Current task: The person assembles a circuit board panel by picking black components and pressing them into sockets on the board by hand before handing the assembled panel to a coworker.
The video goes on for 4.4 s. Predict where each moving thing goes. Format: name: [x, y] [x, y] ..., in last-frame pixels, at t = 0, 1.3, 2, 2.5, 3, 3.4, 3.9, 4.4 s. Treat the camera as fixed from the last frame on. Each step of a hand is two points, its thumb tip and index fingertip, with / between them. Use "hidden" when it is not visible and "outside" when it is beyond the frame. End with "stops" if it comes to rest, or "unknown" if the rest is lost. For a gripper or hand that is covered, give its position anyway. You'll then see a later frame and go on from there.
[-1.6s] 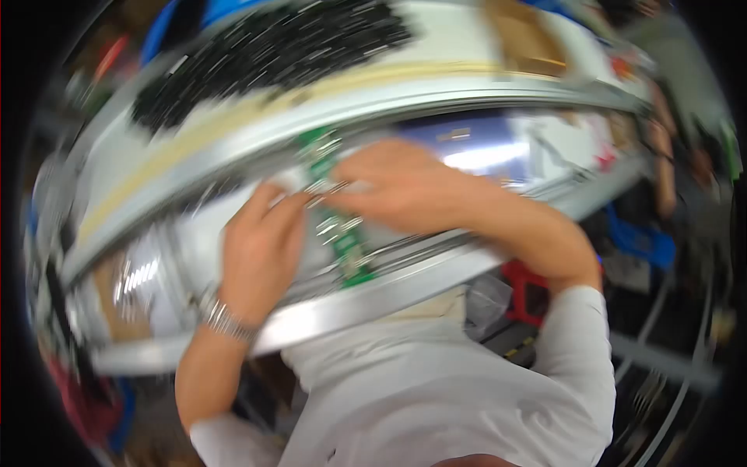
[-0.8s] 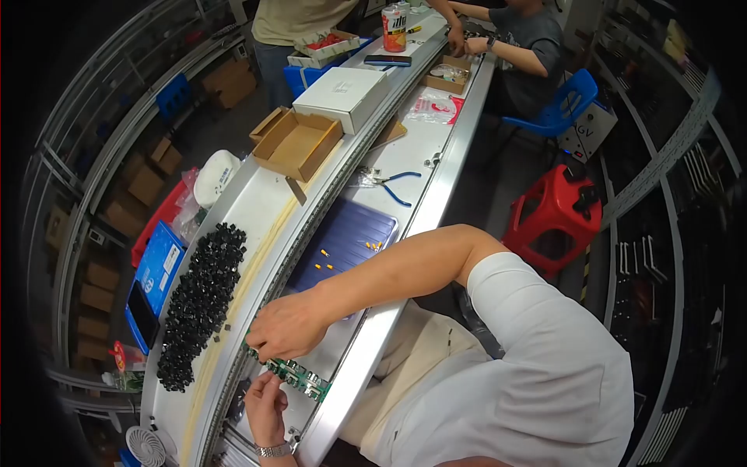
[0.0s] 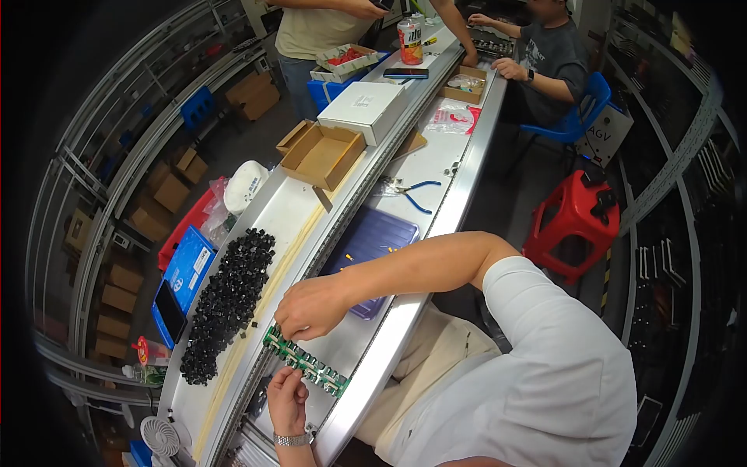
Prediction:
green circuit board panel: [305, 362] [274, 371] [310, 327] [443, 152] [557, 117] [579, 137] [576, 133] hidden
left hand: [296, 372]/[294, 369] [267, 383]/[269, 377] [271, 382]/[279, 375] [297, 386]/[303, 382] [304, 384]/[310, 381] [312, 381]/[315, 378] [312, 382]/[315, 377] unknown
right hand: [298, 333]/[297, 335] [329, 386]/[332, 393] [366, 352]/[365, 360] [475, 186]/[470, 191] [564, 135]/[558, 135] [582, 151]/[578, 152] [581, 149]/[577, 149] unknown

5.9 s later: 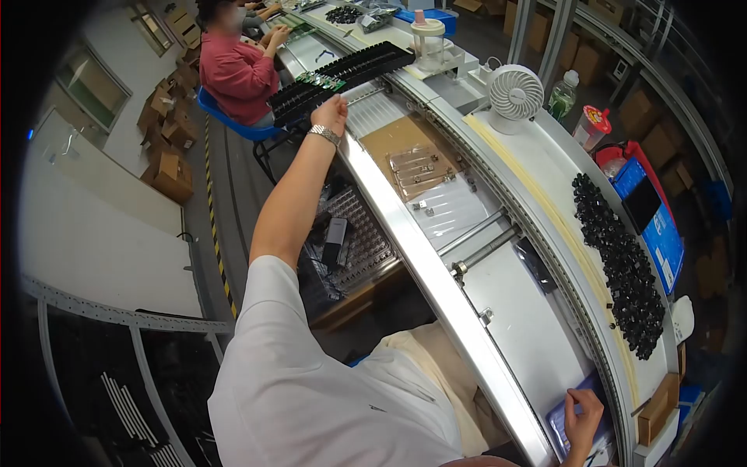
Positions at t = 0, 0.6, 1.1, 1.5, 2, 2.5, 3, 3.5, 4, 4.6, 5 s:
green circuit board panel: [320, 82] [320, 82] [330, 73] [475, 124] [595, 374] [586, 388] [567, 382] stops
left hand: [342, 92]/[345, 92] [333, 85]/[335, 86] [334, 82]/[336, 82] [452, 165]/[459, 156] [545, 393]/[553, 387] [532, 408]/[546, 399] [571, 333]/[577, 325] [583, 329]/[587, 322] [611, 304]/[614, 302] [599, 315]/[605, 312] [593, 327]/[601, 321]
right hand: [570, 399]/[570, 393] [570, 400]/[571, 395] [567, 400]/[568, 396] [569, 404]/[570, 400] [601, 397]/[596, 393] [594, 398]/[586, 398] [576, 388]/[570, 390] [572, 387]/[565, 390] [604, 378]/[604, 374] [613, 339]/[615, 331] [612, 386]/[617, 377]

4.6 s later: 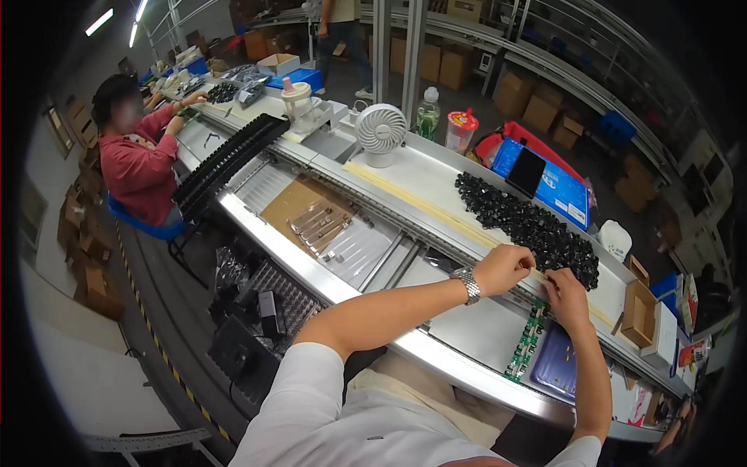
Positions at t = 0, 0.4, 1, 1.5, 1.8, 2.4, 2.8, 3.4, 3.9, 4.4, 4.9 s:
small black component: hidden hidden hidden hidden hidden [561, 331] [560, 323] [551, 325] [545, 319] hidden hidden
left hand: [524, 274]/[528, 270] [524, 286]/[529, 278] [531, 297]/[536, 294] [541, 283]/[546, 282] [533, 297]/[538, 295] [533, 290]/[539, 287] [536, 302]/[542, 299] [532, 302]/[538, 301] [532, 291]/[536, 291] [533, 277]/[542, 272] [538, 274]/[540, 272]
right hand: [550, 286]/[548, 280] [574, 321]/[574, 312] [569, 335]/[571, 328] [565, 330]/[565, 322] [567, 332]/[568, 325] [566, 338]/[566, 332] [565, 332]/[564, 327] [556, 331]/[555, 326] [549, 326]/[548, 320] [553, 329]/[549, 322] [574, 292]/[577, 283]

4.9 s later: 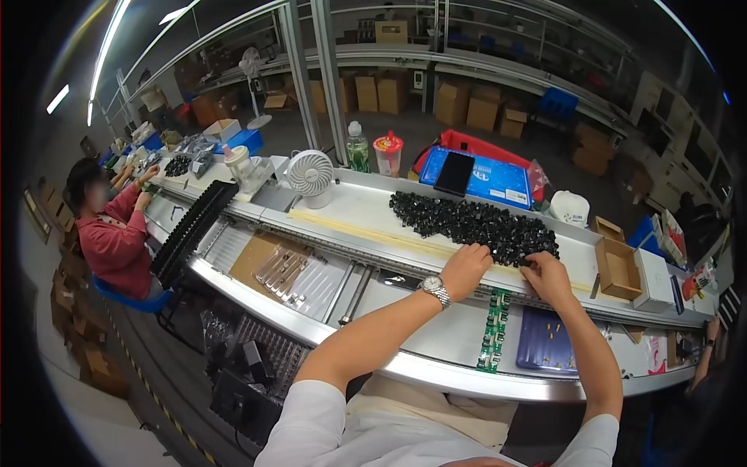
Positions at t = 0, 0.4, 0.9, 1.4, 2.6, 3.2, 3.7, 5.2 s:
small black component: hidden hidden [502, 288] [496, 308] stops
small black component: hidden [540, 269] [539, 295] [536, 306] [505, 324] [505, 322] hidden [505, 325]
left hand: [486, 265]/[488, 263] [484, 263]/[485, 263] [497, 292]/[501, 284] [490, 310]/[496, 307] [490, 295]/[493, 294] [474, 271]/[475, 270] [486, 264]/[491, 255] [493, 303]/[495, 301]
right hand: [530, 271]/[532, 262] [536, 274]/[535, 266] [544, 298]/[541, 290] [536, 314]/[534, 306] [513, 332]/[509, 326] [514, 331]/[510, 324] [525, 276]/[526, 269] [533, 309]/[527, 308]

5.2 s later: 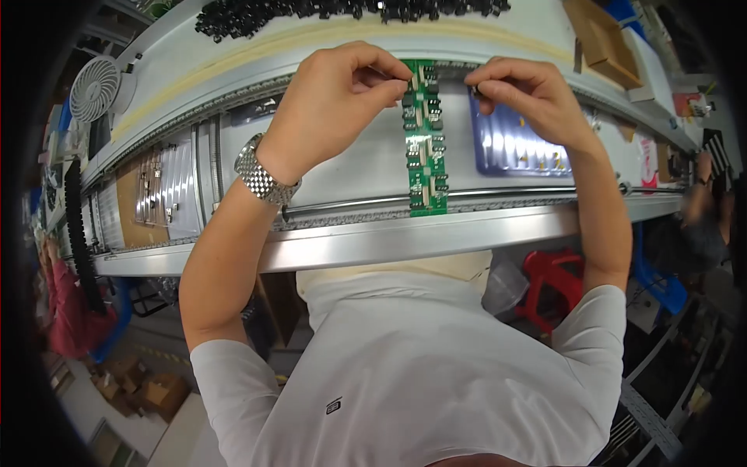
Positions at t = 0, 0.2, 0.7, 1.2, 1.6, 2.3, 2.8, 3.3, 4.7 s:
small black component: [410, 84] [414, 114] [418, 143] [417, 141] [416, 141] stops
small black component: [476, 89] [470, 107] [475, 103] [469, 116] [454, 146] [442, 163] hidden hidden hidden
small black component: hidden hidden hidden hidden hidden hidden hidden [425, 8] [476, 114]
left hand: [396, 95]/[400, 89] [406, 120]/[409, 113] [405, 148]/[415, 143] [399, 144]/[410, 138] [393, 142]/[401, 136] [358, 89]/[355, 94] [366, 73]/[362, 80] [366, 73]/[367, 72] [423, 97]/[439, 74]
right hand: [483, 93]/[471, 90] [477, 111]/[465, 106] [476, 109]/[466, 95] [472, 118]/[465, 106] [465, 154]/[459, 147] [459, 169]/[450, 163] [470, 107]/[463, 94] [428, 15]/[427, 3] [486, 119]/[484, 109]

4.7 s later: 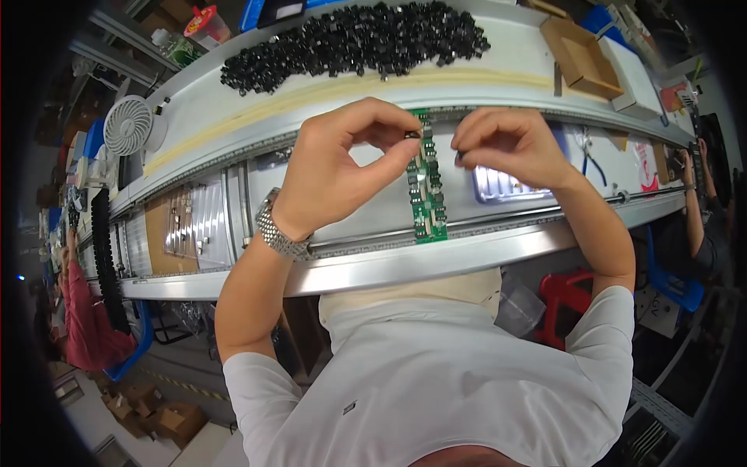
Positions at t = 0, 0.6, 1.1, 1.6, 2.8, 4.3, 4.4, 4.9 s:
green circuit board panel: [426, 177] [426, 177] [426, 177] [426, 177] [426, 177] [402, 131] [396, 117] [393, 108]
small black component: [412, 135] [422, 215] [419, 210] [418, 215] [420, 211] hidden hidden hidden
small black component: [460, 155] [471, 156] [464, 163] [456, 172] [441, 229] hidden hidden hidden
left hand: [411, 149]/[421, 131] [415, 221]/[423, 211] [420, 218]/[427, 207] [413, 219]/[419, 211] [391, 161]/[379, 169] [388, 134]/[384, 136] [378, 119]/[375, 123] [383, 116]/[382, 118]
right hand: [469, 158]/[465, 150] [472, 156]/[464, 152] [474, 165]/[465, 165] [470, 169]/[462, 171] [456, 230]/[452, 229] [464, 199]/[457, 199] [452, 202]/[446, 205] [456, 166]/[458, 183]

